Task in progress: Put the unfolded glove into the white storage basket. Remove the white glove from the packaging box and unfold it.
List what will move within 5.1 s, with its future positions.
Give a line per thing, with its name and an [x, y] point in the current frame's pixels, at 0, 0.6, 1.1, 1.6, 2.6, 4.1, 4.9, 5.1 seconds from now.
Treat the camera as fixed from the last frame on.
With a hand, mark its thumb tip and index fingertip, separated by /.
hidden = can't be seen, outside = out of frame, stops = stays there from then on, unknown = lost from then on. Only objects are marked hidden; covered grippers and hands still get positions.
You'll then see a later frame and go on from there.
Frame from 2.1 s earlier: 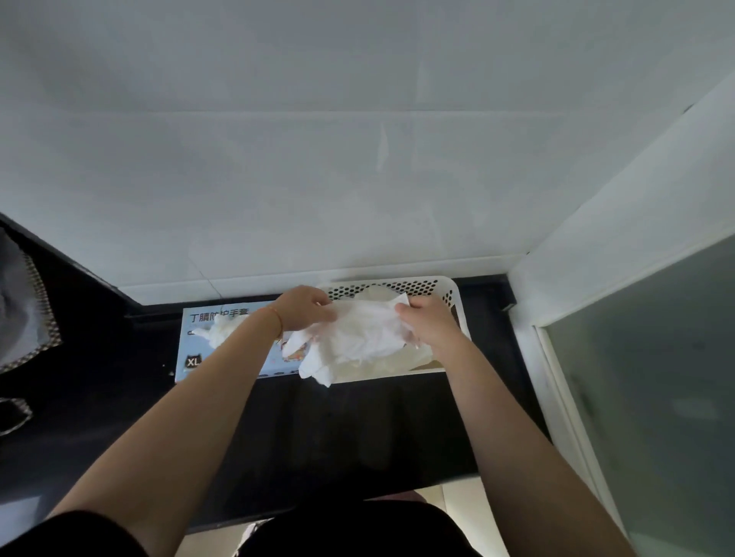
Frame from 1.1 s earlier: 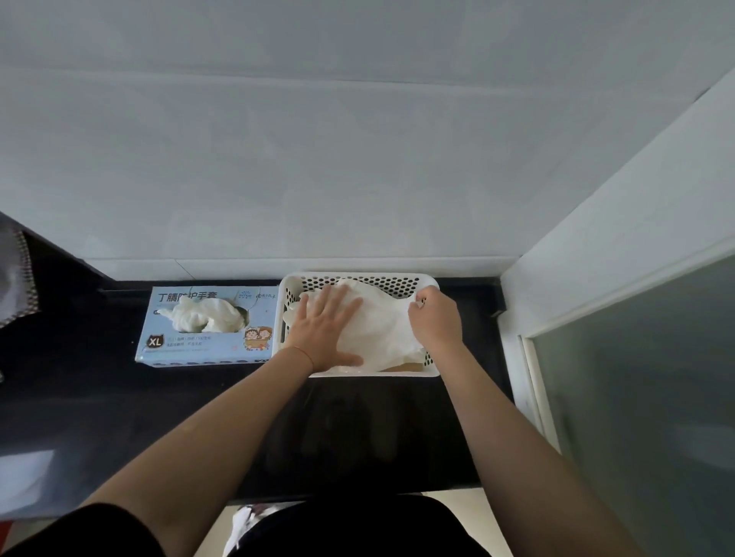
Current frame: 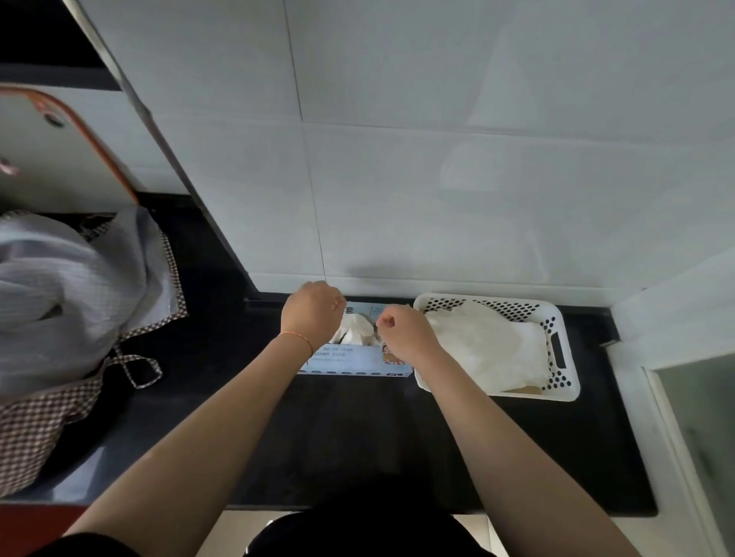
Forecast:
white disposable glove: [351, 328] [347, 322] [366, 311] [374, 291] [409, 318] [456, 330] [465, 347] [469, 353]
left hand: [334, 298]/[336, 308] [333, 325]/[325, 311] [329, 309]/[328, 321] [347, 288]/[345, 298] [444, 290]/[441, 298] [443, 322]/[446, 315] [444, 308]/[440, 315] [448, 312]/[446, 320]
right hand: [388, 321]/[382, 330] [365, 312]/[367, 317] [376, 280]/[385, 287] [406, 255]/[404, 287] [458, 289]/[454, 276] [473, 289]/[493, 299] [520, 311]/[519, 293] [532, 336]/[517, 323]

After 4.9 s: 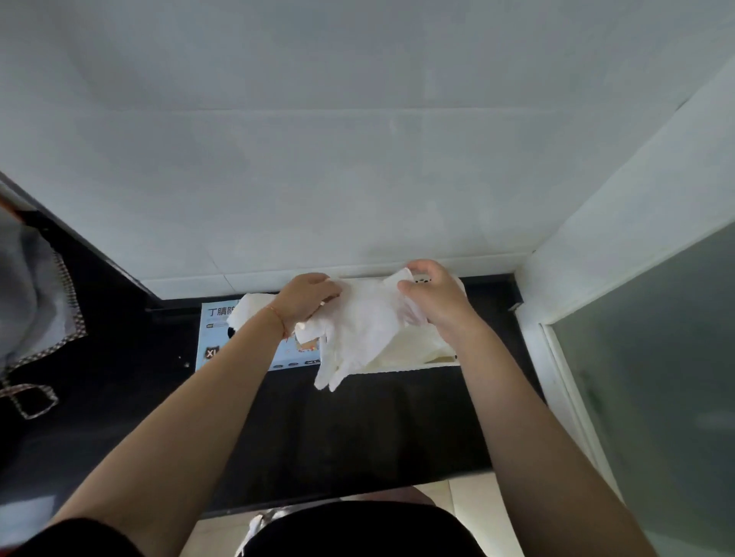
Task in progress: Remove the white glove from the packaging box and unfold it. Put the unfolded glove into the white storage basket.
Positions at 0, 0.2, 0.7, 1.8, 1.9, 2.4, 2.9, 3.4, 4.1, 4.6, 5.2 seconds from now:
white disposable glove: [358, 325] [372, 329] [415, 327] [399, 320] [399, 320] [399, 320] [399, 320] [399, 320] [399, 320] [399, 320] hidden
white disposable glove: [249, 310] [249, 310] [249, 310] [271, 319] [262, 315] [246, 264] [301, 312] [298, 287] [319, 296] [322, 283] [413, 305]
left hand: [337, 290]/[331, 297] [350, 294]/[346, 302] [401, 301]/[393, 284] [248, 293]/[252, 298] [242, 278]/[247, 282] [221, 213]/[227, 217] [291, 264]/[284, 242] [277, 266]/[280, 280] [332, 297]/[319, 289] [305, 269]/[291, 280] [384, 285]/[388, 283]
right hand: [402, 283]/[403, 266] [424, 306]/[410, 295] [456, 314]/[434, 301] [335, 300]/[331, 310] [326, 297]/[319, 308] [264, 284]/[276, 255] [288, 275]/[292, 281] [338, 275]/[346, 273] [356, 268]/[345, 259] [380, 253]/[389, 255] [449, 309]/[429, 296]

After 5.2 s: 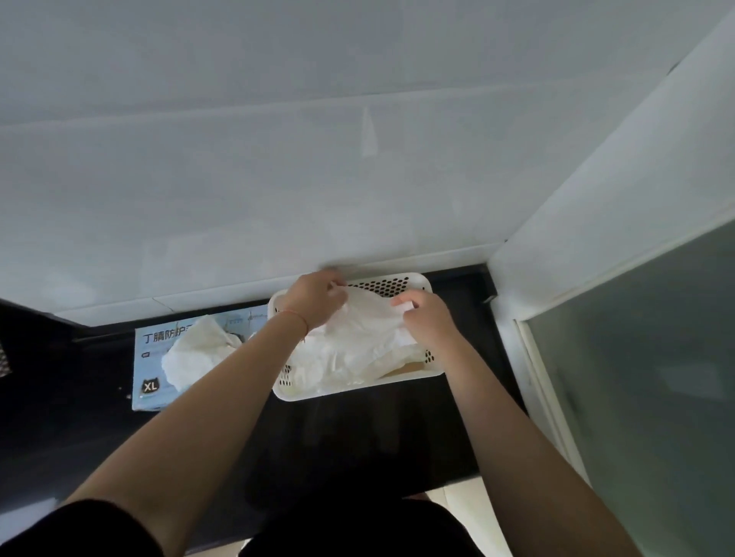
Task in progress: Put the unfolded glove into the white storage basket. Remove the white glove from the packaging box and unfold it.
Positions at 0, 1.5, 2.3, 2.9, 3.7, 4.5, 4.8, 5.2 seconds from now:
white disposable glove: [354, 339] [227, 416] [227, 416] [227, 416] [227, 416] hidden hidden hidden
white disposable glove: [197, 350] [203, 363] [160, 277] [261, 318] [290, 309] [355, 337] [369, 337] [374, 332]
left hand: [340, 293]/[346, 288] [173, 335]/[177, 342] [102, 266]/[115, 283] [193, 310]/[203, 292] [259, 315]/[244, 334] [338, 299]/[341, 292] [341, 302]/[342, 278] [368, 352]/[357, 300]
right hand: [414, 314]/[391, 300] [227, 358]/[239, 352] [230, 291]/[216, 287] [248, 304]/[258, 310] [299, 259]/[328, 276] [420, 321]/[396, 308] [423, 314]/[403, 300] [422, 312]/[407, 296]

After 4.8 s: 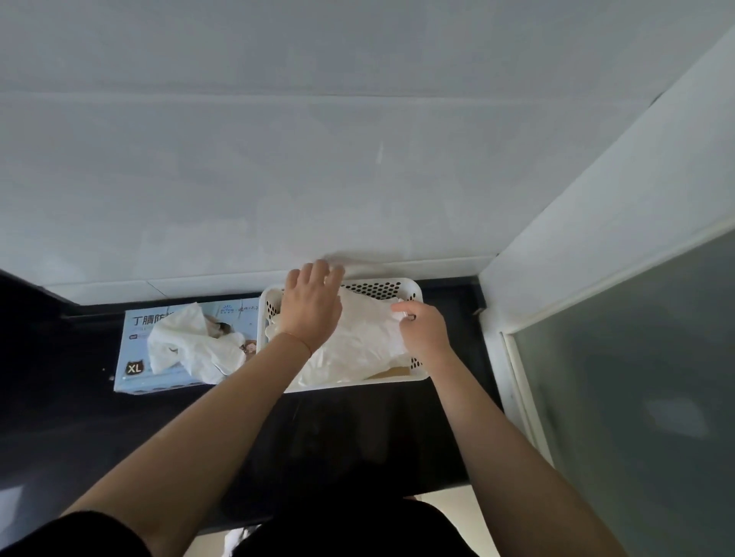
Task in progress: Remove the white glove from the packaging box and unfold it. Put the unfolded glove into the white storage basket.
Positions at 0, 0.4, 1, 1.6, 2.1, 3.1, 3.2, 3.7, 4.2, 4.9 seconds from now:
white disposable glove: [356, 339] [361, 335] [370, 328] [370, 328] [370, 328] [370, 328] [370, 328] [370, 328] [370, 328] hidden
white disposable glove: [193, 343] [193, 343] [193, 343] [164, 344] [160, 321] [183, 310] [189, 312] [247, 316] [311, 324] [344, 335]
left hand: [331, 301]/[334, 277] [353, 353]/[347, 301] [241, 326]/[244, 305] [150, 334]/[136, 347] [159, 312]/[154, 295] [161, 337]/[172, 340] [169, 324]/[169, 313] [244, 304]/[218, 308] [276, 307]/[271, 322] [314, 292]/[311, 280]
right hand: [410, 320]/[392, 305] [409, 318]/[396, 302] [300, 318]/[291, 321] [206, 332]/[206, 344] [181, 289]/[181, 290] [184, 266]/[206, 296] [193, 272]/[214, 287] [255, 281]/[255, 285] [357, 284]/[361, 291] [401, 321]/[407, 316]

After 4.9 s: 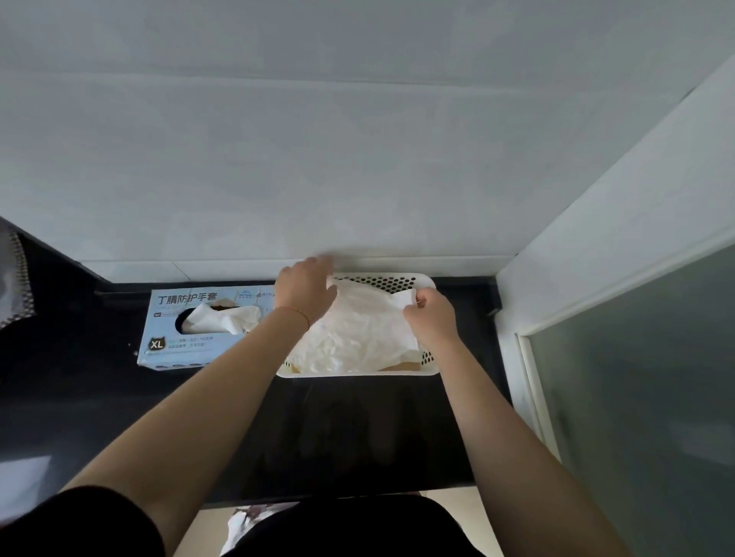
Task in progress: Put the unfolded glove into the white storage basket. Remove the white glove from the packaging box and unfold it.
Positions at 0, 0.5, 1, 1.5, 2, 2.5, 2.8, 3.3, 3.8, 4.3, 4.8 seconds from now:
white disposable glove: [358, 327] [371, 327] [379, 324] [379, 324] [379, 324] [379, 324] [379, 324] [379, 324] [379, 324] [379, 324] hidden
white disposable glove: [220, 319] [220, 319] [220, 319] [197, 319] [171, 300] [162, 291] [208, 274] [231, 307] [265, 278] [298, 326] [353, 328]
left hand: [331, 283]/[328, 271] [362, 351]/[356, 292] [281, 318]/[279, 288] [180, 333]/[185, 304] [173, 294]/[179, 297] [160, 253]/[167, 265] [177, 258]/[187, 257] [225, 274]/[239, 250] [253, 293]/[243, 290] [273, 290]/[278, 296] [343, 278]/[344, 275]
right hand: [415, 315]/[421, 311] [419, 310]/[417, 305] [329, 305]/[323, 302] [234, 316]/[235, 314] [201, 245]/[208, 263] [157, 270]/[191, 288] [222, 285]/[232, 287] [205, 257]/[207, 265] [262, 224]/[262, 235] [348, 270]/[341, 274] [427, 306]/[420, 300]

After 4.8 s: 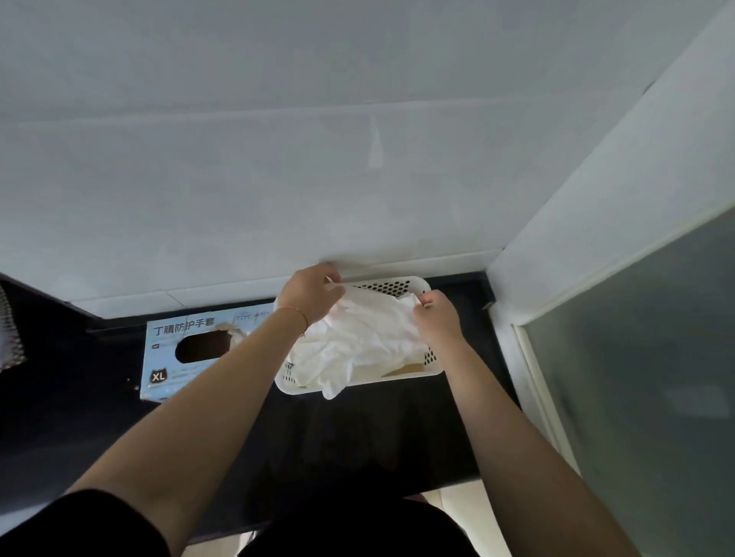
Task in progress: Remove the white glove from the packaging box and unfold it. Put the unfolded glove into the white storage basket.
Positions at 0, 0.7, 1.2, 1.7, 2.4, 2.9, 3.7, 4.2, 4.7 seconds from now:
white disposable glove: [354, 336] [377, 331] [364, 332] [375, 330] stops
white disposable glove: [237, 336] [237, 336] [237, 336] [237, 336] [216, 340] [201, 342] [216, 334] [193, 346] [213, 339]
left hand: [339, 289]/[339, 285] [365, 370]/[360, 302] [344, 377]/[343, 302] [241, 369]/[225, 305] [191, 391]/[178, 311] [188, 392]/[173, 309] [186, 396]/[185, 315] [187, 392]/[179, 340] [188, 393]/[188, 338]
right hand: [424, 307]/[416, 302] [427, 307]/[426, 296] [417, 311]/[415, 289] [272, 312]/[275, 315] [231, 350]/[238, 342] [212, 345]/[215, 354] [246, 323]/[245, 301] [194, 352]/[199, 354] [236, 350]/[232, 353]

